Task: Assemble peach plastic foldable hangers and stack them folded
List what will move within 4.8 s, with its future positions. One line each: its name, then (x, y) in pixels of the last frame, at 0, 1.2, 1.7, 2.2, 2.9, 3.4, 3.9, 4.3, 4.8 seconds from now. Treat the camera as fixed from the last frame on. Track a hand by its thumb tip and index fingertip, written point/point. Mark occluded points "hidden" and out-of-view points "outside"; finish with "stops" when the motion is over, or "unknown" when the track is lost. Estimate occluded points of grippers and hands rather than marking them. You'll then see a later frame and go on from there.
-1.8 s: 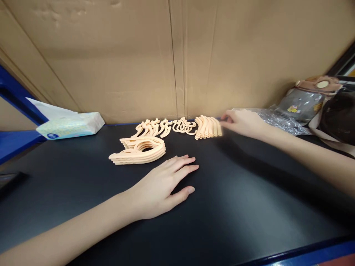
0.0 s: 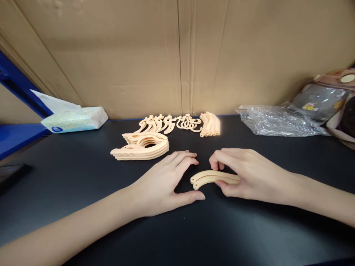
long peach hanger arm: (215, 179) (217, 190) stops
long peach hanger arm: (214, 174) (214, 181) stops
peach hanger hook: (192, 128) (192, 128) (185, 115) (193, 159) (182, 163) (189, 163) stops
left hand: (204, 199)/(201, 165) (197, 193)/(197, 178) (193, 185)/(196, 174) (178, 161)/(190, 151) (179, 166)/(186, 167) (151, 114)/(149, 115) (152, 121)/(143, 122) (154, 121)/(142, 121) (155, 119)/(144, 121)
right hand: (224, 179)/(220, 176) (197, 121)/(195, 122) (192, 116)/(192, 118) (198, 161)/(201, 164) (187, 172)/(196, 174) (212, 152)/(214, 156) (219, 150)/(221, 155) (219, 153)/(219, 158) (220, 154)/(220, 158)

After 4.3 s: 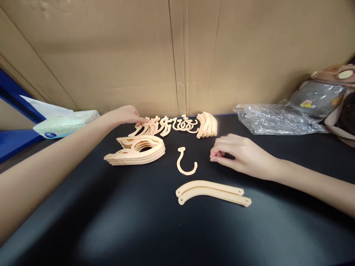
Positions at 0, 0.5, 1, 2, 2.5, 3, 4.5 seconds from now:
small peach hanger extension: hidden (142, 124) (151, 107) (211, 137) (207, 146) (208, 144) (212, 149)
small peach hanger extension: hidden (141, 127) (153, 113) (210, 154) (202, 159) (201, 153) (206, 158)
left hand: (149, 124)/(136, 125) (149, 122)/(138, 125) (160, 96)/(149, 103) (208, 150)/(200, 161) (191, 156)/(192, 162) (186, 155)/(193, 153) (194, 163)/(197, 158)
right hand: (214, 157)/(215, 161) (215, 158)/(215, 162) (215, 154)/(216, 158) (218, 140)/(220, 138) (217, 148)/(216, 148) (218, 144)/(217, 151) (217, 151)/(212, 150)

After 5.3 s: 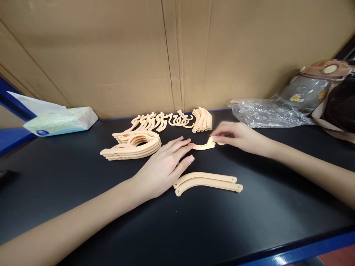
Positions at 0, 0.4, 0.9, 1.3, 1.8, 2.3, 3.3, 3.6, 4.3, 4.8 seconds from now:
peach hanger hook: (182, 164) (185, 165) (181, 163) (181, 163) (179, 159) (178, 147) (192, 154) (192, 147) (196, 145) (196, 144)
small peach hanger extension: (208, 146) (207, 146) (206, 148) (194, 148) stops
left hand: (192, 158)/(194, 146) (184, 158)/(191, 154) (182, 167)/(187, 165) (181, 165)/(185, 164) (181, 163)/(183, 163) (178, 163)/(189, 159) (191, 177)/(183, 173) (183, 165)/(182, 166) (190, 197)/(181, 195) (192, 187)/(187, 183)
right hand: (213, 139)/(211, 140) (213, 140)/(211, 138) (213, 140)/(210, 141) (214, 140)/(209, 140) (214, 138)/(210, 137) (214, 141)/(204, 140) (205, 161)/(209, 160) (204, 162)/(208, 159) (205, 167)/(196, 162) (202, 167)/(194, 162)

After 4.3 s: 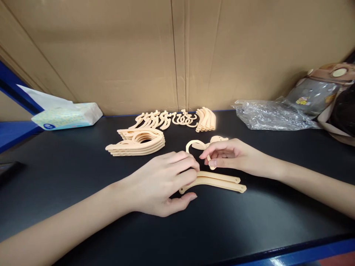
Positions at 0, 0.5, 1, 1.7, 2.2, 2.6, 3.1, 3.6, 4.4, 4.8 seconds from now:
long peach hanger arm: (212, 183) (215, 184) (214, 194) (214, 194) (213, 190) (208, 199) (212, 187) (200, 173) (184, 159) (183, 162)
peach hanger hook: (201, 143) (201, 143) (201, 143) (202, 141) (202, 141) (202, 141) (202, 141) (203, 142) (203, 139) (212, 138)
left hand: (195, 194)/(186, 192) (196, 184)/(191, 181) (195, 172)/(191, 174) (191, 181)/(195, 181) (192, 178)/(189, 183) (199, 196)/(190, 184) (193, 181)/(184, 179) (188, 149)/(188, 148) (188, 159)/(182, 171) (185, 166)/(183, 169)
right hand: (210, 165)/(201, 160) (207, 166)/(199, 160) (207, 179)/(196, 159) (208, 175)/(197, 159) (208, 175)/(197, 159) (207, 175)/(197, 160) (208, 176)/(197, 159) (207, 175)/(197, 160) (208, 156)/(198, 155) (208, 160)/(203, 155)

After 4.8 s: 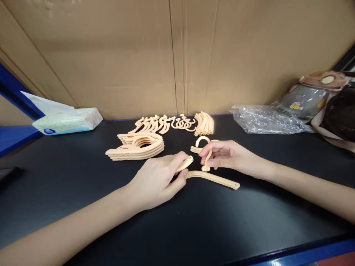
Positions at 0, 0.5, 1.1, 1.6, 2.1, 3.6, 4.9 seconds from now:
long peach hanger arm: (182, 166) (183, 171) (186, 170) (190, 172) stops
left hand: (184, 170)/(182, 173) (188, 175)/(182, 181) (188, 173)/(191, 177) (190, 174)/(195, 174) (187, 173)/(198, 171) (185, 175)/(197, 165) (189, 175)/(194, 171)

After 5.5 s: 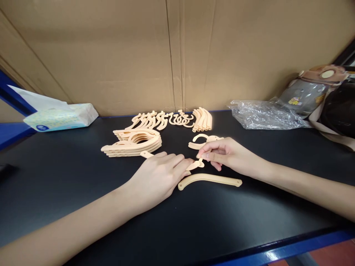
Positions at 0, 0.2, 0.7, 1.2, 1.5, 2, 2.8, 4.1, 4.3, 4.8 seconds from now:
long peach hanger arm: (189, 168) (188, 168) (177, 164) (168, 175) stops
peach hanger hook: (207, 138) (207, 137) (193, 128) (182, 135) (181, 136) (187, 136) stops
small peach hanger extension: (211, 137) (211, 137) (211, 137) (207, 142) (206, 142) (207, 143) (205, 137) (211, 132) (212, 131) (215, 138)
small peach hanger extension: (196, 146) (196, 146) (196, 146) (196, 146) (196, 146) (207, 151) (205, 145) stops
left hand: (185, 168)/(191, 165) (186, 168)/(191, 165) (186, 166)/(187, 163) (187, 156)/(183, 168) (186, 156)/(185, 165) (185, 157)/(188, 164) stops
right hand: (200, 156)/(198, 161) (201, 156)/(197, 159) (210, 146)/(197, 138) (215, 143)/(209, 141) (216, 141)/(209, 140) (215, 143)/(209, 142) (213, 145)/(213, 147) (213, 136)/(213, 135) (214, 134)/(216, 135) (215, 129)/(213, 128)

